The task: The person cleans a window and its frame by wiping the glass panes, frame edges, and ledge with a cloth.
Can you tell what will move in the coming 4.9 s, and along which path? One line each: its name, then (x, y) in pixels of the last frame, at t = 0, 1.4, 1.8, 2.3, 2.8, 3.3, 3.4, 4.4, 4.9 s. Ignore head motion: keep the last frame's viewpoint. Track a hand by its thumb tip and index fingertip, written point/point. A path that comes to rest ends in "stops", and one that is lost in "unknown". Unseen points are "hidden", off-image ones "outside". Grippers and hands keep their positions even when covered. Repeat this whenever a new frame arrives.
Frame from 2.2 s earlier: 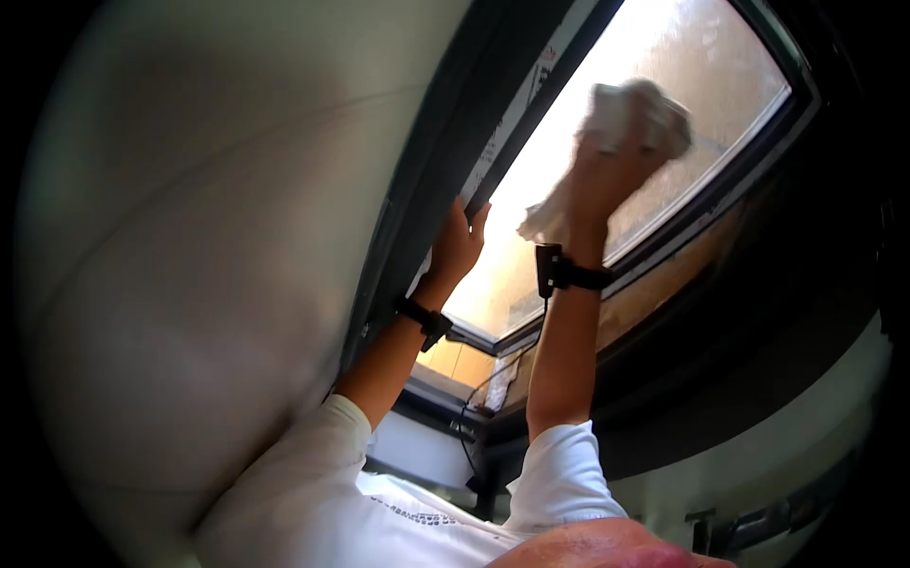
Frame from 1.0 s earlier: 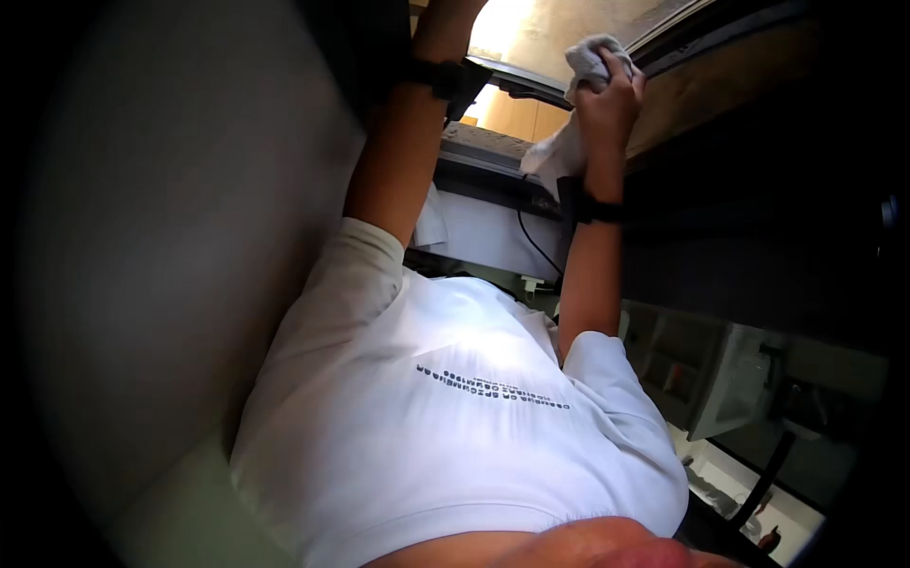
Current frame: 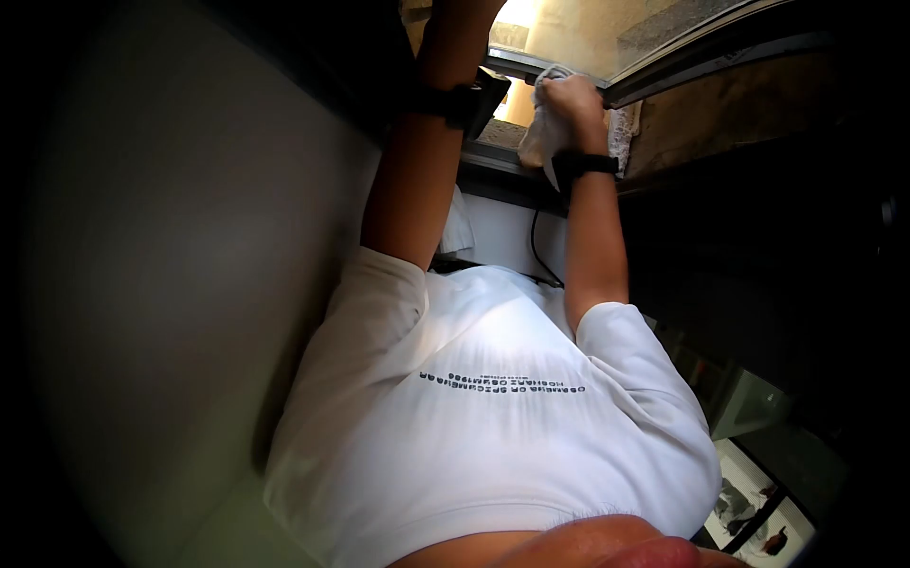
grey-white cleaning cloth: hidden (495, 83) (501, 133) (524, 130) (565, 141) (567, 142) (567, 142) (623, 103) (615, 104)

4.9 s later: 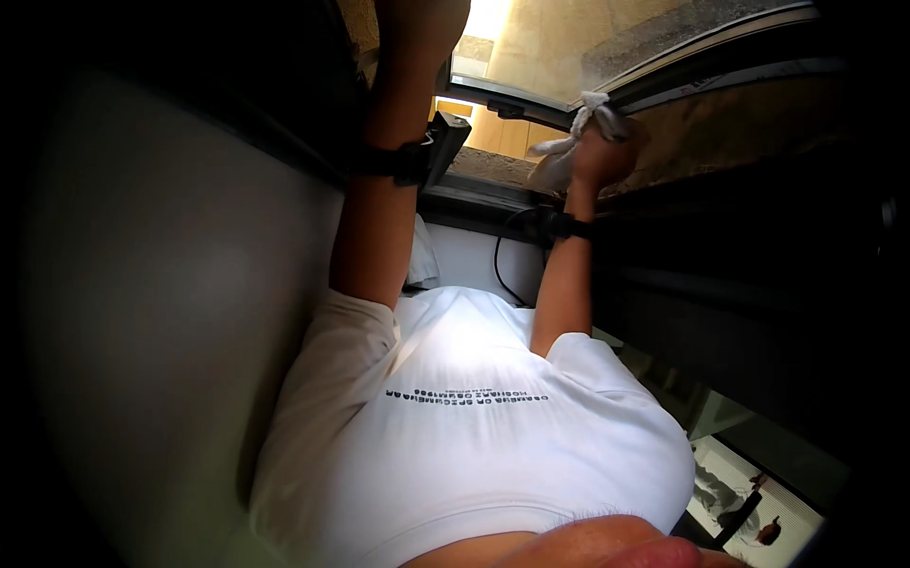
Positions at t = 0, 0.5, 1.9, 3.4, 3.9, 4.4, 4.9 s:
grey-white cleaning cloth: (579, 131) (574, 138) (557, 156) (575, 132) (533, 117) (502, 85) (513, 89)
left hand: outside outside outside (542, 177)/(562, 135) (535, 147)/(549, 135) (463, 80)/(495, 66) (507, 80)/(489, 83)
right hand: (591, 115)/(626, 121) (592, 124)/(620, 126) (598, 127)/(594, 118) (591, 111)/(609, 101) (588, 88)/(580, 87) (527, 65)/(541, 77) (523, 80)/(513, 75)

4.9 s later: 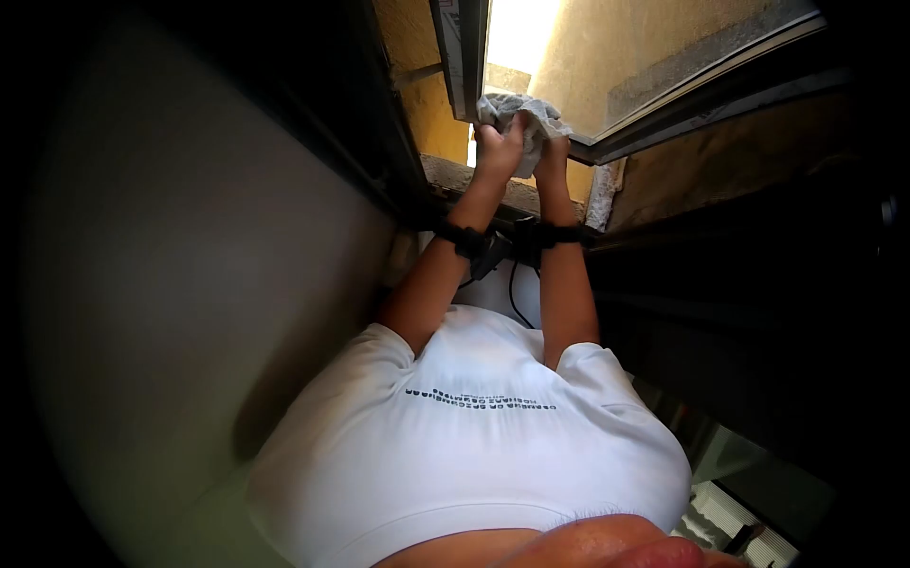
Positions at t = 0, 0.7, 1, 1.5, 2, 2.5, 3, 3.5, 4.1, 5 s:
grey-white cleaning cloth: (529, 121) (523, 84) (507, 98) (533, 98) (548, 157) (564, 207) (574, 199) (572, 229) (512, 266) (507, 260)
left hand: (522, 112)/(507, 115) (518, 100)/(507, 77) (496, 102)/(506, 98) (524, 104)/(509, 81) (535, 167)/(536, 153) (532, 273)/(525, 251) (525, 310)/(530, 290) (511, 327)/(509, 315) (471, 277)/(455, 267) (449, 274)/(438, 269)
right hand: (539, 112)/(531, 107) (514, 97)/(537, 70) (514, 102)/(522, 85) (530, 123)/(540, 95) (554, 164)/(564, 149) (574, 199)/(578, 181) (598, 197)/(593, 184) (572, 232)/(589, 213) (512, 259)/(535, 234) (508, 251)/(527, 241)

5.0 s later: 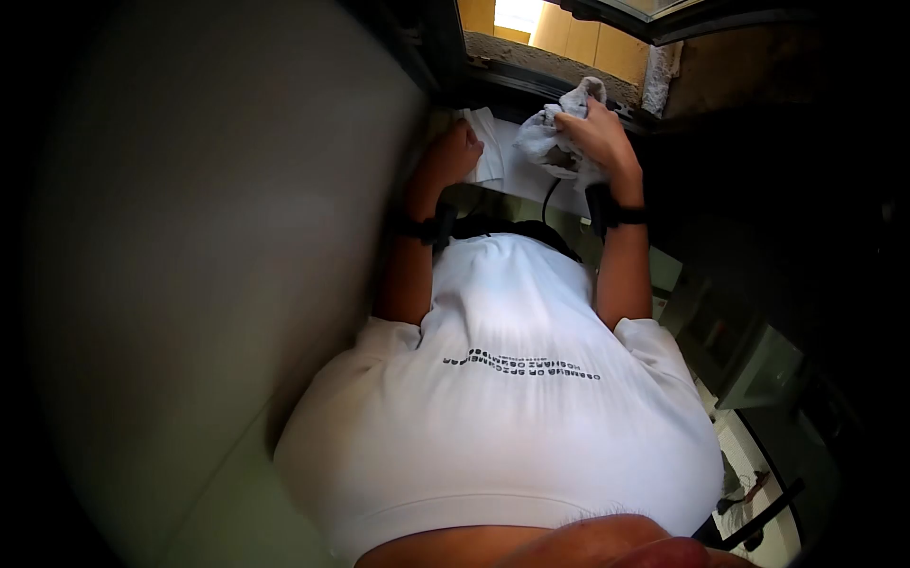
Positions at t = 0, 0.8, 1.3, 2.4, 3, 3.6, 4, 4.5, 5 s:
grey-white cleaning cloth: (555, 131) (559, 134) (496, 79) (504, 100) (487, 90) (589, 151) (548, 132) (559, 127) (576, 142)
folded white wipe: (483, 145) (474, 132) (469, 132) (461, 146) (460, 150) (495, 124) (498, 126) (446, 43) (446, 43)
left hand: (482, 147)/(468, 141) (480, 150)/(456, 120) (473, 145)/(459, 128) (475, 156)/(456, 140) (470, 162)/(453, 142) (490, 147)/(481, 121) (495, 148)/(497, 118) (528, 154)/(538, 112) (541, 179)/(556, 136)
right hand: (557, 118)/(577, 112) (556, 121)/(577, 113) (483, 111)/(501, 103) (506, 118)/(516, 85) (485, 117)/(497, 95) (596, 140)/(618, 141) (564, 124)/(582, 115) (553, 126)/(589, 114) (581, 128)/(615, 127)

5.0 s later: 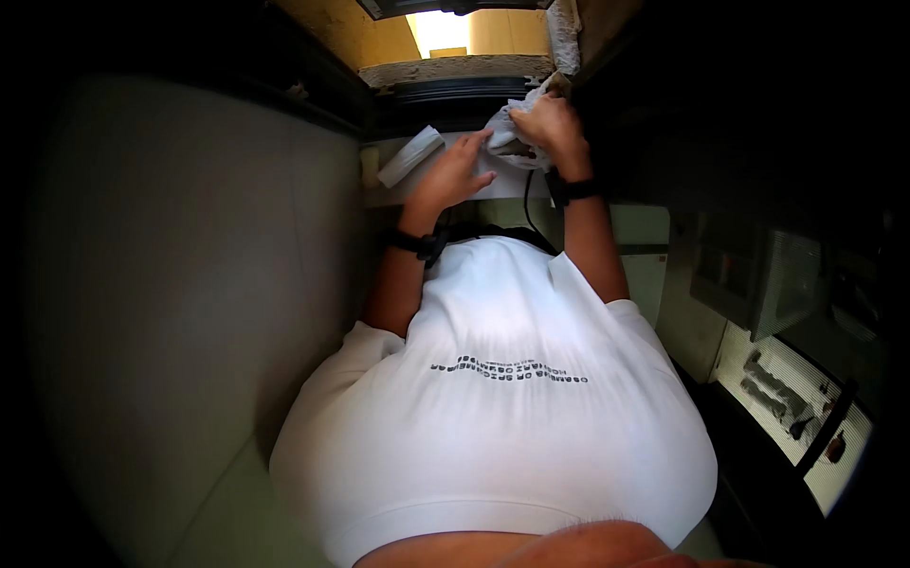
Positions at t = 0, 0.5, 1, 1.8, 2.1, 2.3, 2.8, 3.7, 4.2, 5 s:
grey-white cleaning cloth: (515, 131) (513, 98) (505, 77) (534, 83) (578, 184) (580, 194) (534, 173) (393, 109) (396, 133) (375, 252)
folded white wipe: (409, 156) (409, 156) (409, 156) (409, 156) (409, 156) (409, 156) (409, 156) (363, 84) (393, 89) (379, 197)
black-framed glass shower door: (768, 298) (768, 298) (768, 298) (768, 298) (768, 298) (768, 298) (768, 298) (693, 147) (692, 144) (342, 43)
left hand: (493, 176)/(492, 131) (496, 122)/(485, 75) (462, 86)/(465, 55) (515, 96)/(518, 67) (568, 231)/(594, 157) (560, 227)/(588, 161) (533, 178)/(550, 132) (392, 94)/(385, 78) (382, 120)/(381, 107) (349, 221)/(357, 213)
right hand: (512, 115)/(546, 104) (505, 93)/(521, 102) (477, 104)/(512, 90) (504, 154)/(537, 113) (539, 234)/(561, 201) (555, 240)/(568, 219) (590, 277)/(594, 267) (638, 245)/(683, 237) (791, 342)/(829, 303) (352, 115)/outside

